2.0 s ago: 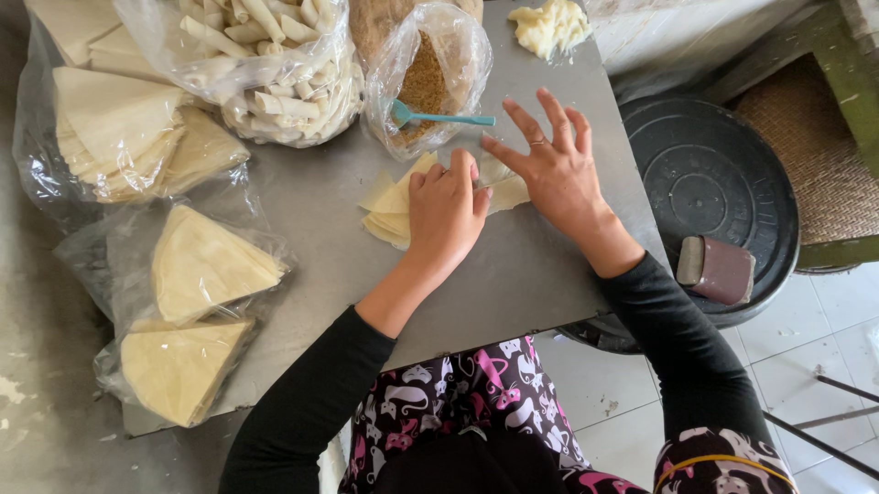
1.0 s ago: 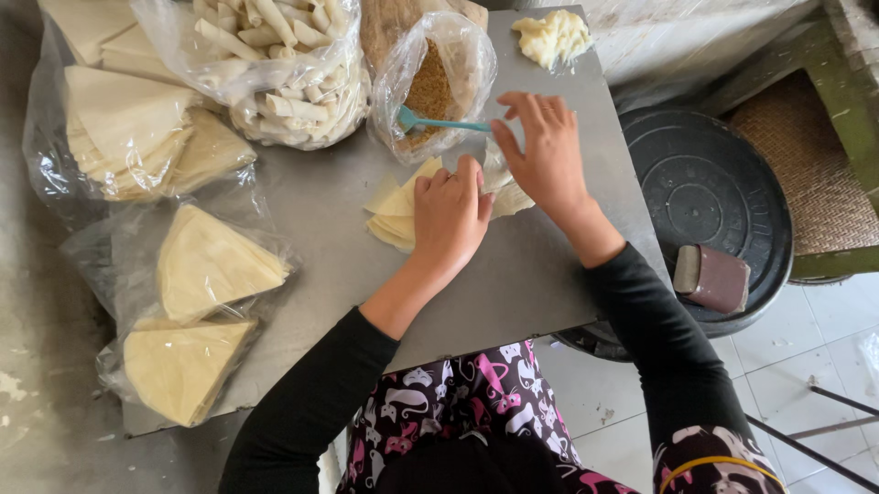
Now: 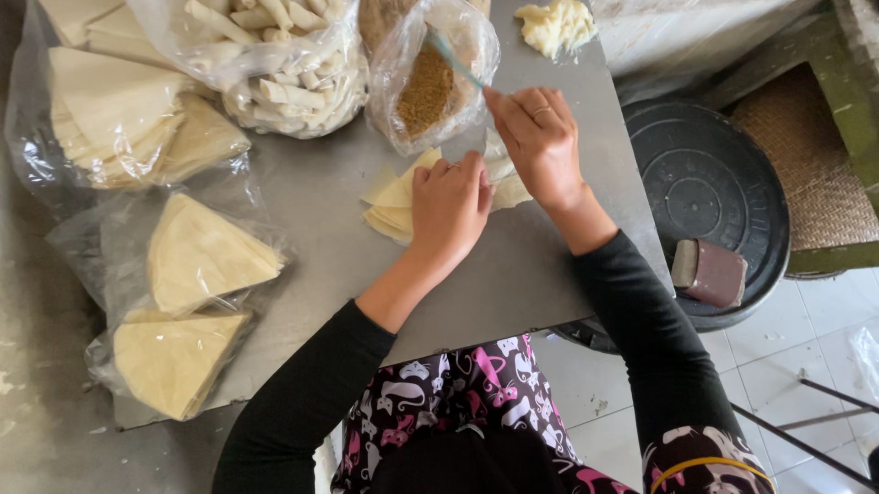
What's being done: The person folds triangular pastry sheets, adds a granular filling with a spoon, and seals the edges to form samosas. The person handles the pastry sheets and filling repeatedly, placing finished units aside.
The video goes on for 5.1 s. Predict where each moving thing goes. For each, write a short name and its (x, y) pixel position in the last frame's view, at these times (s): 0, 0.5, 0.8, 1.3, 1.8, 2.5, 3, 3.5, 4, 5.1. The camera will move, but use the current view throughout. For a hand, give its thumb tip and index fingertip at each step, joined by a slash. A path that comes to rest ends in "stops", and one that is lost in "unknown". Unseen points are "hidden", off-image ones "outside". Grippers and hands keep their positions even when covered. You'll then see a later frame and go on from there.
teal plastic spoon: (456, 63) (458, 52) (438, 95) (458, 97) (462, 84) (464, 87) (488, 88) (556, 174) (552, 186) (466, 94)
left hand: (489, 187)/(480, 180) (488, 189)/(481, 183) (490, 187)/(479, 178) (492, 189)/(480, 175) (492, 189)/(480, 174) (493, 190)/(479, 174) (495, 195)/(478, 173) (497, 195)/(479, 172) (507, 202)/(478, 170) (487, 192)/(483, 173)
right hand: (492, 112)/(488, 93) (484, 99)/(472, 76) (487, 126)/(479, 107) (494, 101)/(492, 89) (497, 97)/(495, 84) (502, 92)/(502, 82) (535, 91)/(531, 85) (603, 186)/(602, 175) (597, 199)/(598, 192) (542, 170)/(552, 166)

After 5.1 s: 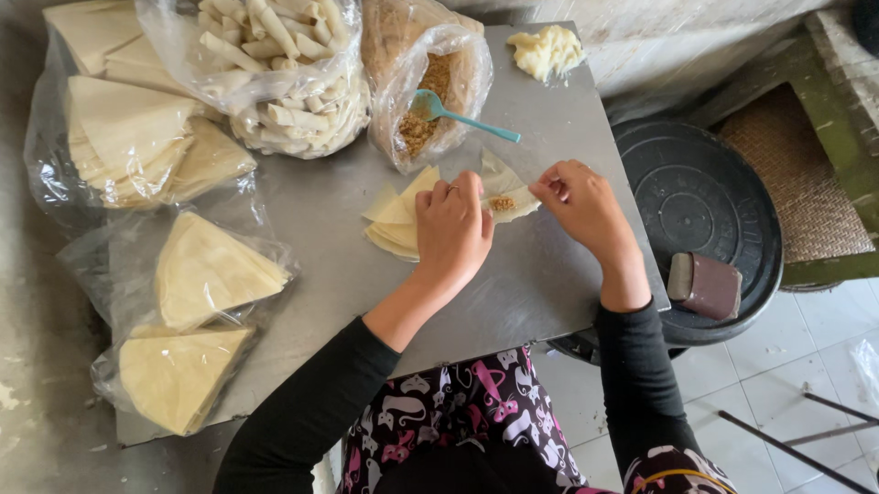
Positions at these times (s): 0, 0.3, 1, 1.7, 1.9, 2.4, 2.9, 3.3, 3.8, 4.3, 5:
triangular pastry sheet: (504, 193) (503, 194) (499, 190) (497, 184) (492, 176) (496, 178) (493, 175) (491, 173) (491, 169) (481, 150) (479, 75)
left hand: (483, 210)/(478, 192) (483, 212)/(479, 191) (491, 223)/(489, 211) (489, 199)/(483, 196) (486, 192)/(478, 191) (494, 206)/(484, 198) (497, 193)/(479, 192) (489, 185)/(471, 173) (472, 163)/(463, 140) (462, 156)/(450, 132) (558, 275)/(573, 265)
right hand: (535, 189)/(545, 184) (528, 192)/(537, 189) (524, 191)/(516, 186) (509, 218)/(508, 199) (503, 188)/(500, 177) (512, 195)/(511, 188) (507, 184)/(507, 182) (505, 182)/(511, 173) (526, 189)/(492, 155) (518, 163)/(486, 129) (492, 99)/(520, 83)

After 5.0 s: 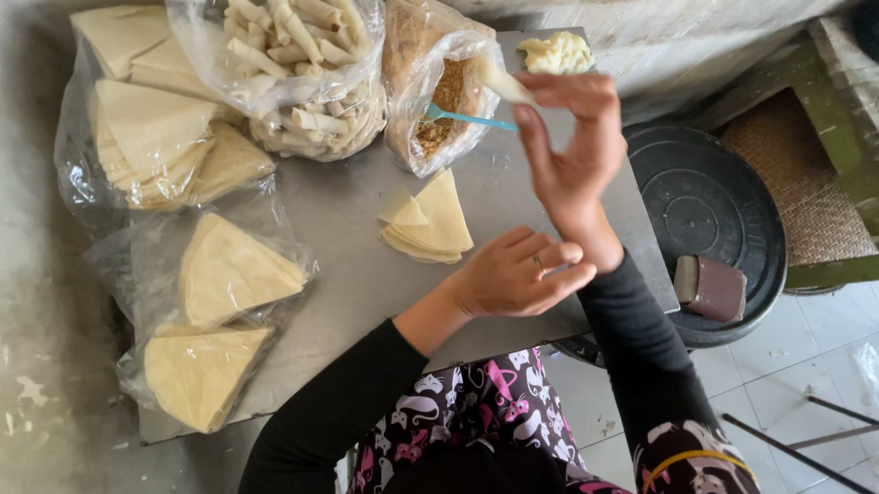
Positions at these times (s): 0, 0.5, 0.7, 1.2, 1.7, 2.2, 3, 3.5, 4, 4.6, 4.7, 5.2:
triangular pastry sheet: (439, 213) (439, 213) (439, 213) (423, 218) (489, 165) (503, 188) (511, 177) (521, 191) (520, 192) (520, 207) stops
triangular pastry sheet: hidden hidden hidden hidden (502, 154) (530, 169) (581, 127) (589, 138) stops
small pastry scrap: (404, 209) (404, 209) (404, 209) (404, 209) (404, 209) (404, 209) (404, 209) (422, 193) (441, 177) (515, 195) stops
left hand: (571, 277)/(587, 268) (591, 321)/(605, 318) (585, 320)/(605, 318) (582, 311)/(603, 309) (532, 219)/(513, 204) (463, 164)/(489, 156) (498, 176)/(480, 126) (456, 216)/(446, 186) (439, 180)/(431, 175) (509, 211)/(499, 186) (503, 204)/(496, 183) (517, 202)/(498, 192)
right hand: (514, 105)/(542, 91) (424, 186)/(424, 176) (440, 244)/(439, 224) (433, 238)/(430, 227) (515, 149)/(506, 144) (523, 150)/(518, 149) (533, 174)/(527, 141) (531, 193)/(536, 164) (543, 148)/(560, 139) (527, 197)/(530, 184) stops

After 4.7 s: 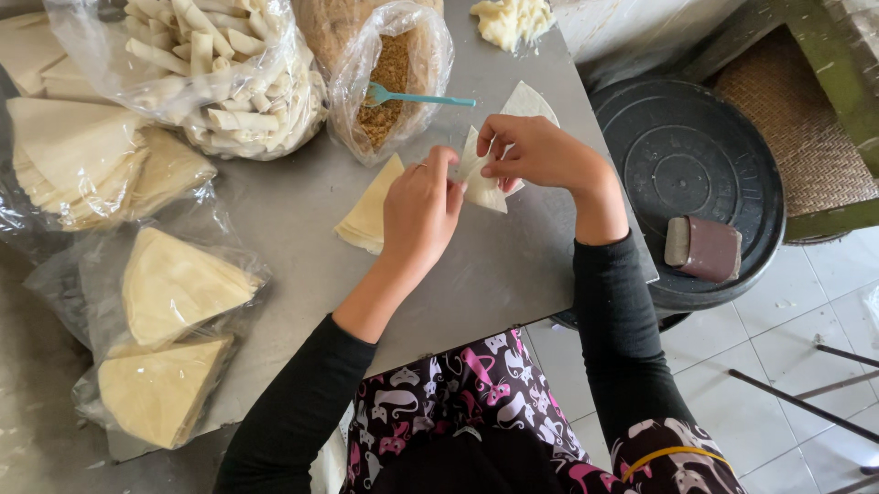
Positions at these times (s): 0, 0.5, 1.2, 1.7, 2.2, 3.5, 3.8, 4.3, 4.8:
right hand: (484, 170)/(487, 156) (483, 172)/(494, 154) (567, 74)/(546, 38) (568, 61)/(532, 40) (521, 128)/(487, 133) (520, 146)/(484, 135) (576, 102)/(541, 75) (564, 81)/(533, 50) (561, 85)/(514, 64)

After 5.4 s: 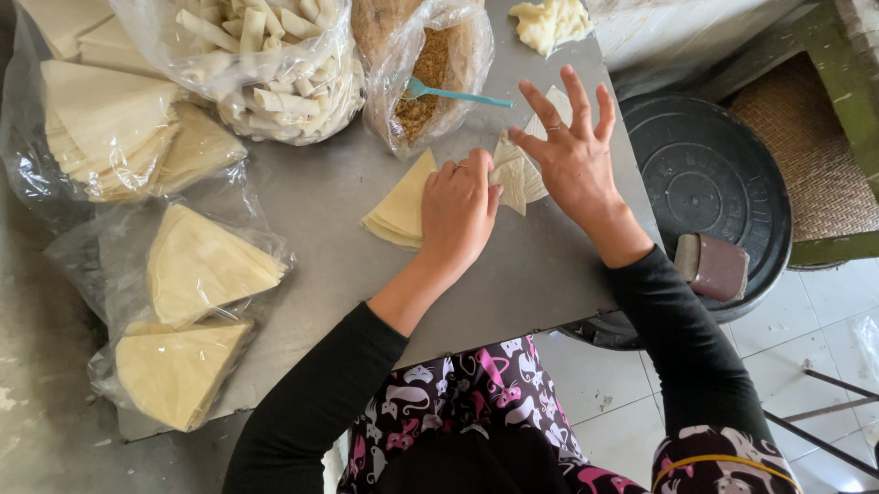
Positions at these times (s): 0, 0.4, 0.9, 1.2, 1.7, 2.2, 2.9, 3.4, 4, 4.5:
triangular pastry sheet: (552, 110) (552, 110) (552, 110) (558, 116) (572, 133) stops
right hand: (544, 143)/(521, 143) (561, 143)/(534, 145) (554, 150)/(517, 141) (565, 144)/(549, 140) (602, 116)/(617, 72) (547, 152)/(508, 137) (541, 159)/(504, 146) (549, 159)/(513, 148) (547, 157)/(510, 146) (550, 182)/(506, 162)

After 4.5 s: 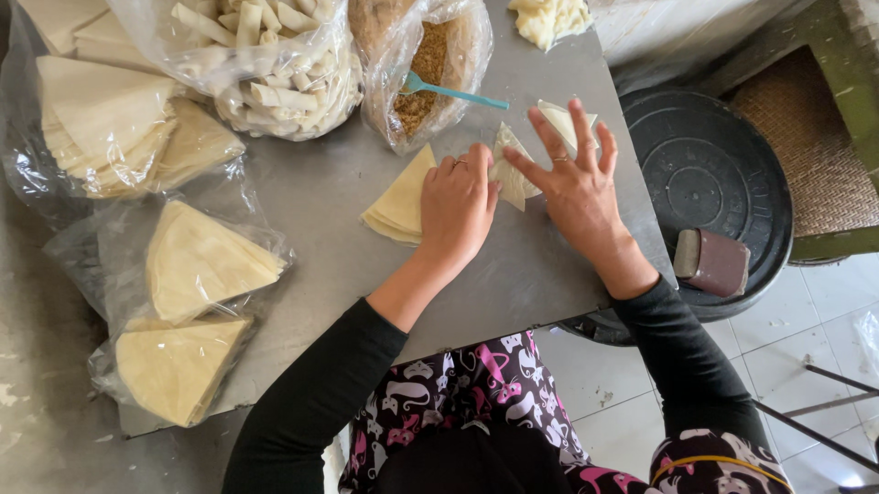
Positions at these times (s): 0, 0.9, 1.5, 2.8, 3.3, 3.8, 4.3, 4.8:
teal plastic spoon: (455, 93) (454, 95) (451, 99) (560, 175) (552, 179) (469, 69) (480, 97) (480, 97)
left hand: (498, 184)/(488, 165) (500, 184)/(484, 166) (500, 184)/(485, 167) (507, 193)/(487, 165) (514, 201)/(486, 166) (511, 203)/(487, 163) (492, 188)/(488, 161) (499, 203)/(496, 162)
right hand: (551, 176)/(507, 156) (469, 99)/(470, 87) (469, 102)/(469, 92) (584, 191)/(587, 179) (585, 195)/(587, 187) (504, 94)/(509, 62) (548, 185)/(557, 177) (536, 185)/(541, 170)

